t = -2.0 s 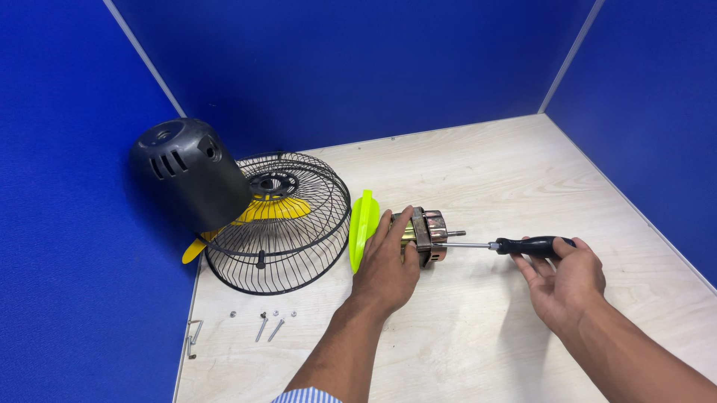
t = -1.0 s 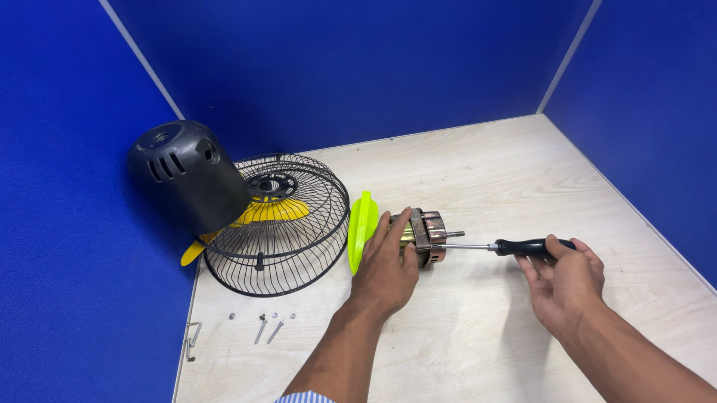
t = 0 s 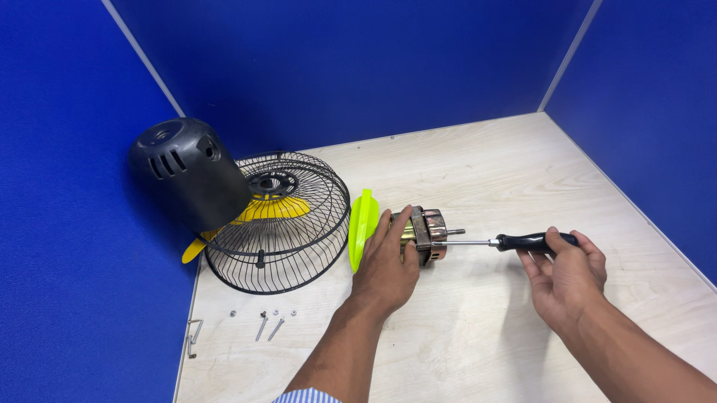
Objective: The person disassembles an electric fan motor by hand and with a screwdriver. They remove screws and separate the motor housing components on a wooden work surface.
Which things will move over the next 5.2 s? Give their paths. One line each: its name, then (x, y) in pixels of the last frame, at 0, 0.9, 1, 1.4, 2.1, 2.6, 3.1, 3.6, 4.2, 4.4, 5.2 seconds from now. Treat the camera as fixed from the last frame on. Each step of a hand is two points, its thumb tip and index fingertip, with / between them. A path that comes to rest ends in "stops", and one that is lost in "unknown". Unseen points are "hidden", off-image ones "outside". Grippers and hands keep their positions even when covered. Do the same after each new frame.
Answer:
right hand: (548, 238)/(567, 235) (551, 235)/(566, 231) (550, 232)/(570, 234) (551, 237)/(562, 230) (551, 240)/(565, 237) (562, 235)/(556, 235) (561, 245)/(556, 238) (559, 245)/(561, 236) (553, 248)/(557, 244) (562, 250)/(564, 247) (542, 248)/(566, 261)

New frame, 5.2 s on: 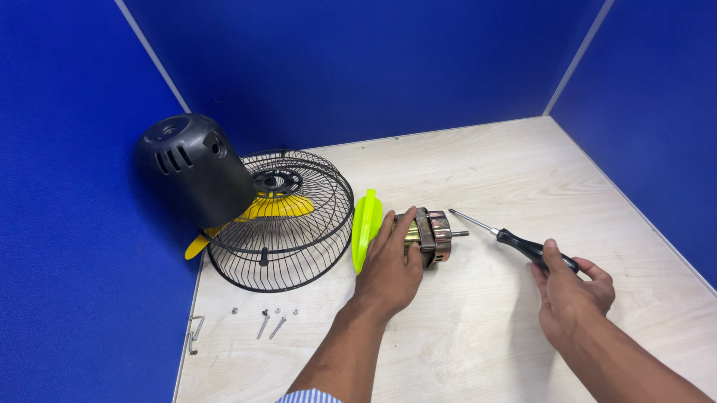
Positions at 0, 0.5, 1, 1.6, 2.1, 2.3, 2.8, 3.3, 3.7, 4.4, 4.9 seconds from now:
black-handled screwdriver: (511, 240) (491, 243) (486, 237) stops
right hand: (548, 252)/(572, 266) (510, 269)/(535, 273) (484, 236)/(495, 236) (439, 248)/(448, 251) (435, 255)/(442, 257) (433, 255)/(438, 257) (434, 251)/(437, 256) (436, 251)/(439, 258) stops

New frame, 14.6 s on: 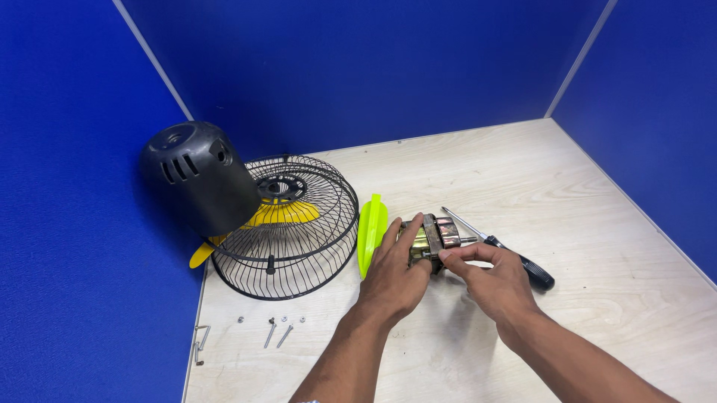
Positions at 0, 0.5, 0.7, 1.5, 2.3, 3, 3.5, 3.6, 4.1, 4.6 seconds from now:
left hand: (424, 265)/(417, 216) (426, 258)/(418, 216) (423, 258)/(418, 216) (423, 256)/(418, 216) (421, 253)/(419, 218) (422, 256)/(420, 218) (423, 256)/(407, 245) (425, 253)/(410, 250) (421, 255)/(414, 254) (419, 253)/(415, 259)

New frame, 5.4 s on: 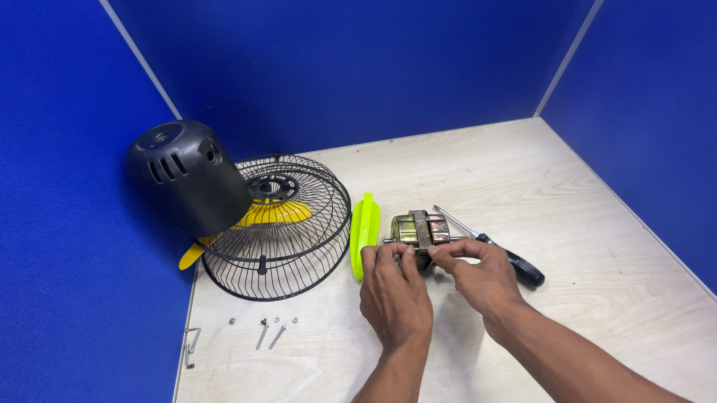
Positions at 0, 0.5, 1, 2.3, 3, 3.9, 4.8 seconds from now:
small metal nut: (411, 250) (407, 249) (409, 251) (357, 296) hidden hidden (298, 314)
left hand: (409, 253)/(404, 258) (406, 252)/(400, 257) (410, 257)/(403, 255) (359, 300)/(354, 299) (307, 316)/(303, 318) (329, 300)/(325, 297) (413, 263)/(408, 258)

